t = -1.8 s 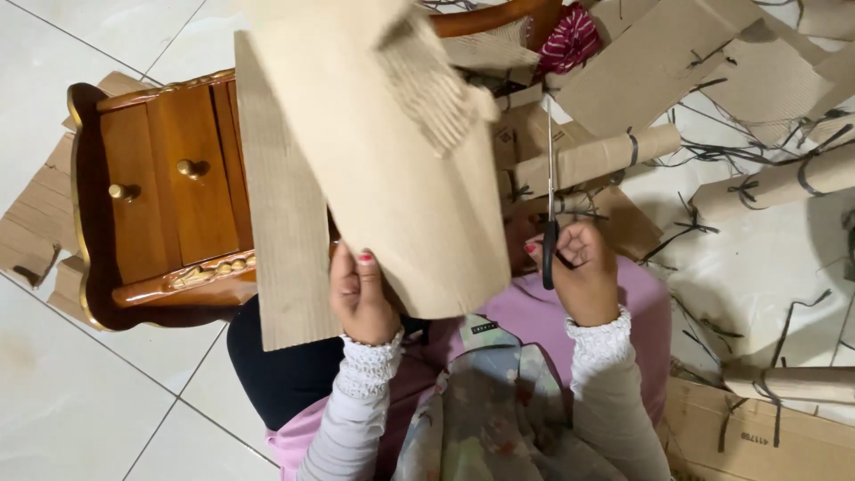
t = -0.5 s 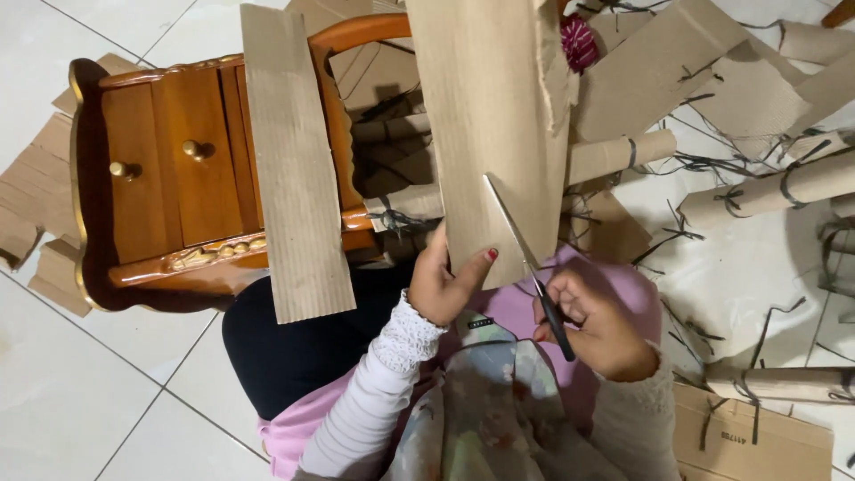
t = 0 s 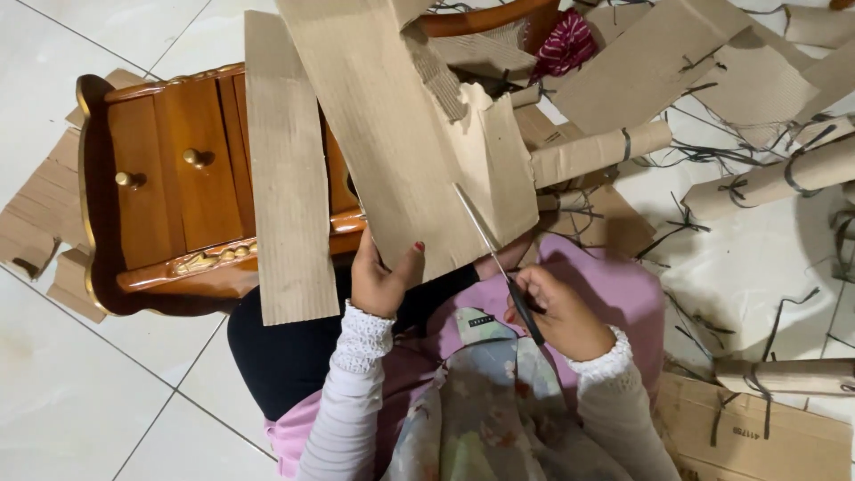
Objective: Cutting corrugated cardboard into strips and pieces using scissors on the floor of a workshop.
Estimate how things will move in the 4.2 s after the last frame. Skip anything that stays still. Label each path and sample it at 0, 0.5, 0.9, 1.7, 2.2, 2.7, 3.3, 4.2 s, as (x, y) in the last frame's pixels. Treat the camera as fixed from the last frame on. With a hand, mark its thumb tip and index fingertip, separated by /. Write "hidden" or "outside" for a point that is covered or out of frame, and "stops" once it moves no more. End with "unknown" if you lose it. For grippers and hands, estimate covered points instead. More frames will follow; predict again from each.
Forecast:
black-handled scissors: (505, 277) (499, 278) (495, 311) (515, 336) (517, 315) (529, 328) (550, 334) (536, 339)
wide corrugated cardboard sheet: (401, 134) (402, 141) (395, 149) (393, 151) (392, 154) (393, 152) (394, 148) (389, 155)
right hand: (502, 319)/(514, 298) (495, 321)/(507, 302) (508, 365)/(509, 325) (534, 364)/(526, 339) (546, 370)/(526, 327) (543, 342)/(549, 306) (566, 355)/(560, 333) (564, 382)/(551, 336)

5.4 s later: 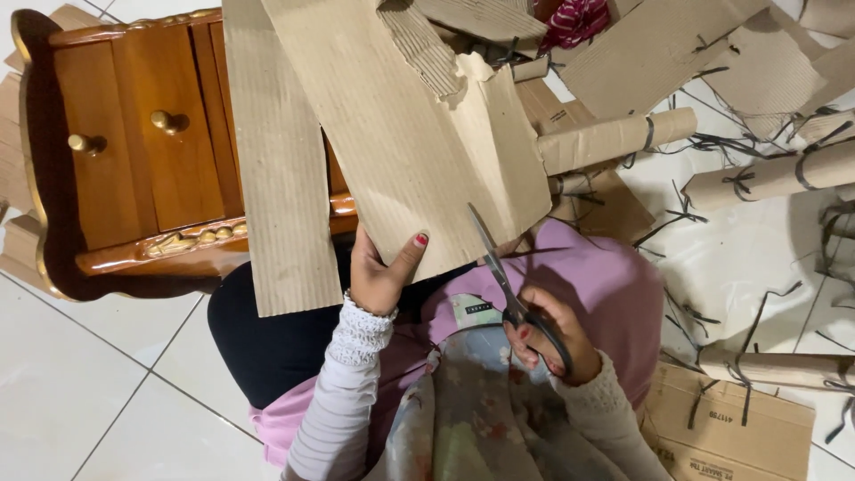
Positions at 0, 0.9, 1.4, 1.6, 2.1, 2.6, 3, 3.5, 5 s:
black-handled scissors: (509, 294) (513, 293) (526, 286) (534, 287) (529, 286) (504, 304) (498, 300) (511, 300) (506, 303)
wide corrugated cardboard sheet: (398, 134) (426, 139) (460, 150) (465, 151) (452, 157) (393, 137) (382, 151) (413, 157) (420, 157)
left hand: (423, 229)/(395, 209) (451, 258)/(428, 225) (472, 274)/(454, 240) (481, 276)/(464, 244) (476, 284)/(459, 254) (423, 236)/(406, 235) (428, 228)/(407, 220) (450, 249)/(430, 240) (452, 252)/(437, 239)
right hand: (519, 325)/(516, 320) (512, 338)/(518, 326) (520, 328)/(508, 286) (518, 333)/(508, 288) (509, 324)/(518, 313) (493, 347)/(510, 338) (495, 348)/(499, 333) (518, 335)/(505, 322) (525, 349)/(489, 313)

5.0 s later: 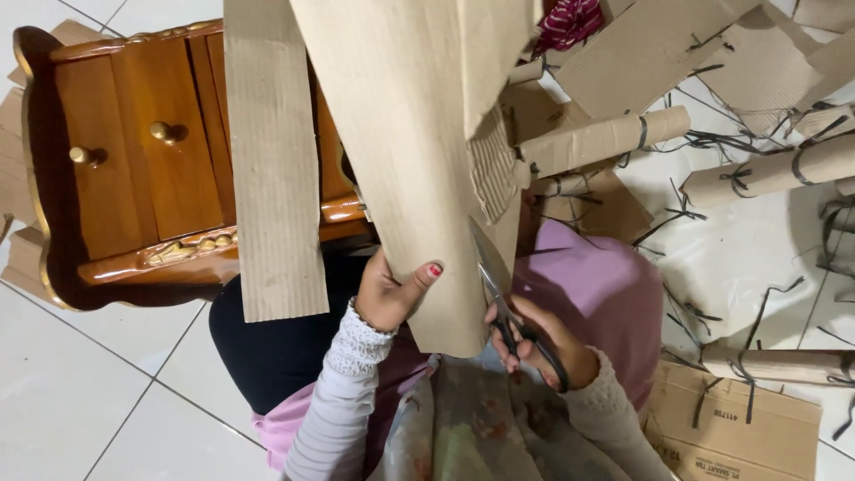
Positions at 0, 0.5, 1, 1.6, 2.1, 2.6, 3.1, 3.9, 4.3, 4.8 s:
black-handled scissors: (502, 303) (503, 296) (504, 297) (502, 293) (514, 284) (513, 284) (521, 281) (531, 272) (527, 269) (530, 260)
wide corrugated cardboard sheet: (412, 160) (414, 161) (413, 161) (412, 160) (450, 162) (449, 163) (458, 164) (474, 170) stops
left hand: (446, 253)/(431, 240) (449, 252)/(434, 239) (450, 250)/(435, 239) (440, 262)/(429, 219) (476, 267)/(462, 251) (475, 269)/(461, 253) (482, 281)/(472, 269) (490, 293)/(478, 287) stops
right hand: (521, 348)/(486, 313) (514, 341)/(491, 308) (517, 336)/(502, 292) (496, 334)/(497, 309) (515, 329)/(512, 288) (503, 326)/(510, 293) (515, 328)/(528, 281) (524, 317)/(535, 274) (518, 307)/(529, 277) (523, 301)/(531, 267)

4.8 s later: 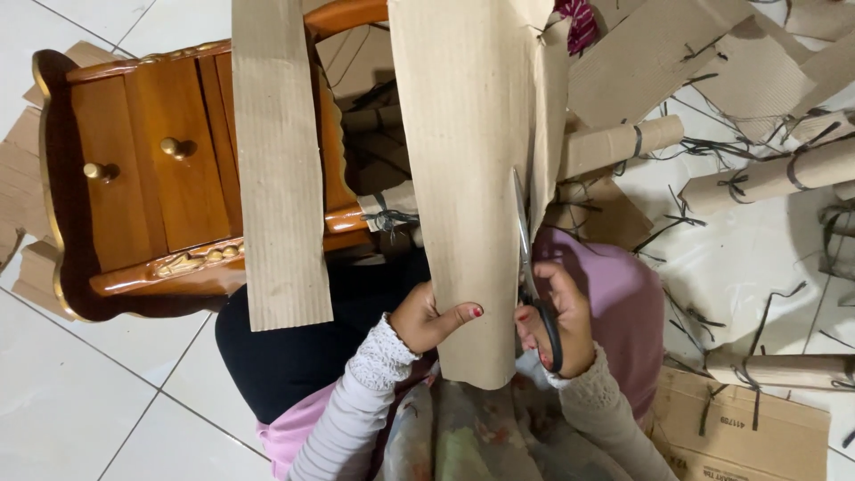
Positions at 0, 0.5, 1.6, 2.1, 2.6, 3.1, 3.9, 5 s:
black-handled scissors: (528, 267) (509, 294) (510, 294) (512, 291) (507, 288) (504, 288) (507, 291) (520, 278)
wide corrugated cardboard sheet: (465, 180) (426, 205) (443, 228) (446, 231) (444, 231) (442, 234) (442, 234) (465, 246)
left hand: (487, 305)/(480, 299) (438, 219)/(412, 206) (451, 239)/(429, 229) (455, 244)/(434, 231) (452, 242)/(432, 229) (452, 241)/(432, 230) (453, 244)/(432, 234) (476, 262)/(455, 255)
right hand: (521, 307)/(529, 274) (503, 337)/(512, 297) (497, 335)/(508, 296) (501, 339)/(517, 288) (499, 333)/(512, 291) (497, 326)/(510, 290) (494, 335)/(513, 293) (493, 324)/(527, 262)

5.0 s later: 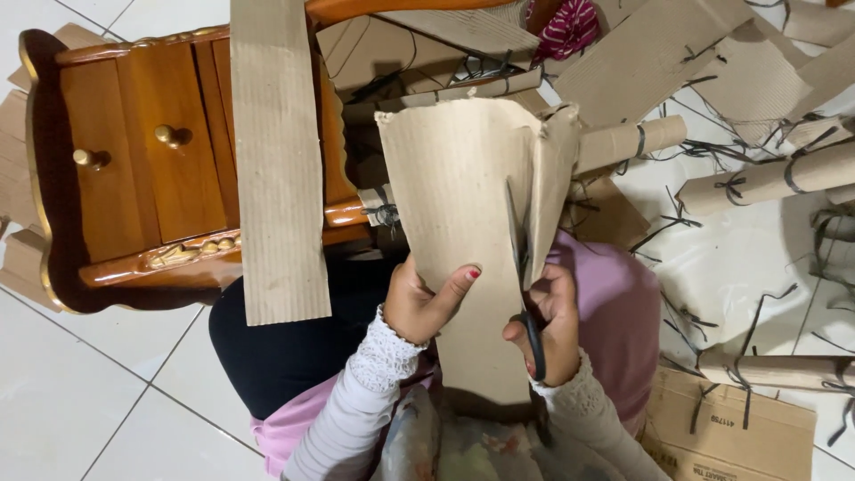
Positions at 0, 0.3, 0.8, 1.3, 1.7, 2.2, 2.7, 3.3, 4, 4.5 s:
black-handled scissors: (522, 281) (523, 278) (543, 259) (544, 241) (553, 225) (574, 212) (609, 186) (647, 198) (619, 195) (609, 192)
wide corrugated cardboard sheet: (468, 247) (469, 247) (483, 252) (484, 251) (492, 253) (504, 267) (508, 296) (457, 257) (301, 159) (253, 173)
narrow corrugated cardboard strip: (279, 163) (279, 163) (279, 163) (279, 163) (279, 163) (279, 163) (279, 163) (279, 163) (279, 163) (330, 82)
torn cardboard offcut: hidden hidden hidden hidden hidden hidden (575, 130) (636, 187) (574, 259) (553, 259)
left hand: (478, 264)/(457, 257) (483, 266)/(462, 257) (500, 277)/(478, 268) (500, 279)/(478, 274) (504, 279)/(483, 273) (523, 289)/(502, 279) (541, 309)/(526, 297) (502, 312)/(499, 250) (326, 207)/(299, 151) (286, 178)/(232, 120)
right hand: (495, 326)/(529, 264) (493, 314)/(535, 271) (519, 307)/(567, 218) (516, 299)/(577, 204) (530, 273)/(572, 204) (565, 260)/(592, 181) (583, 238)/(615, 187) (610, 221)/(649, 195) (587, 218)/(605, 199) (578, 205)/(578, 201)

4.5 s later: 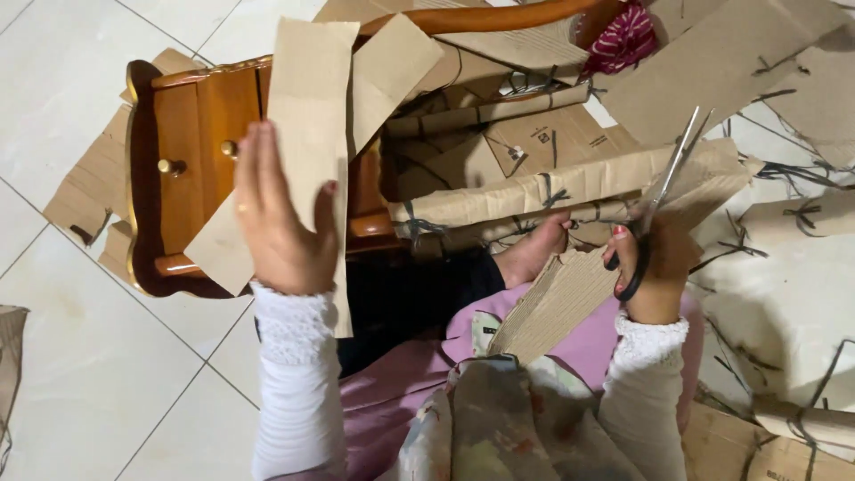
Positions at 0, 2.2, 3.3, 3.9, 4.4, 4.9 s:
black-handled scissors: (655, 207) (721, 254) (711, 211) (696, 252) (688, 262) hidden
wide corrugated cardboard sheet: (310, 174) (242, 135) stops
torn cardboard offcut: (588, 274) (684, 246) stops
bunch of black ties: hidden (795, 160) (795, 160) (795, 160) (795, 160) (757, 192)
left hand: (329, 181)/(284, 129) (549, 285)/(561, 276) (517, 271)/(526, 271) (527, 261)/(544, 259) (576, 233)/(571, 245) (520, 263)/(530, 263)
right hand: (619, 220)/(621, 215) (701, 258)/(707, 260) (677, 234)/(695, 232) (671, 270)/(676, 273) (713, 240)/(720, 227) (681, 229)/(686, 219)

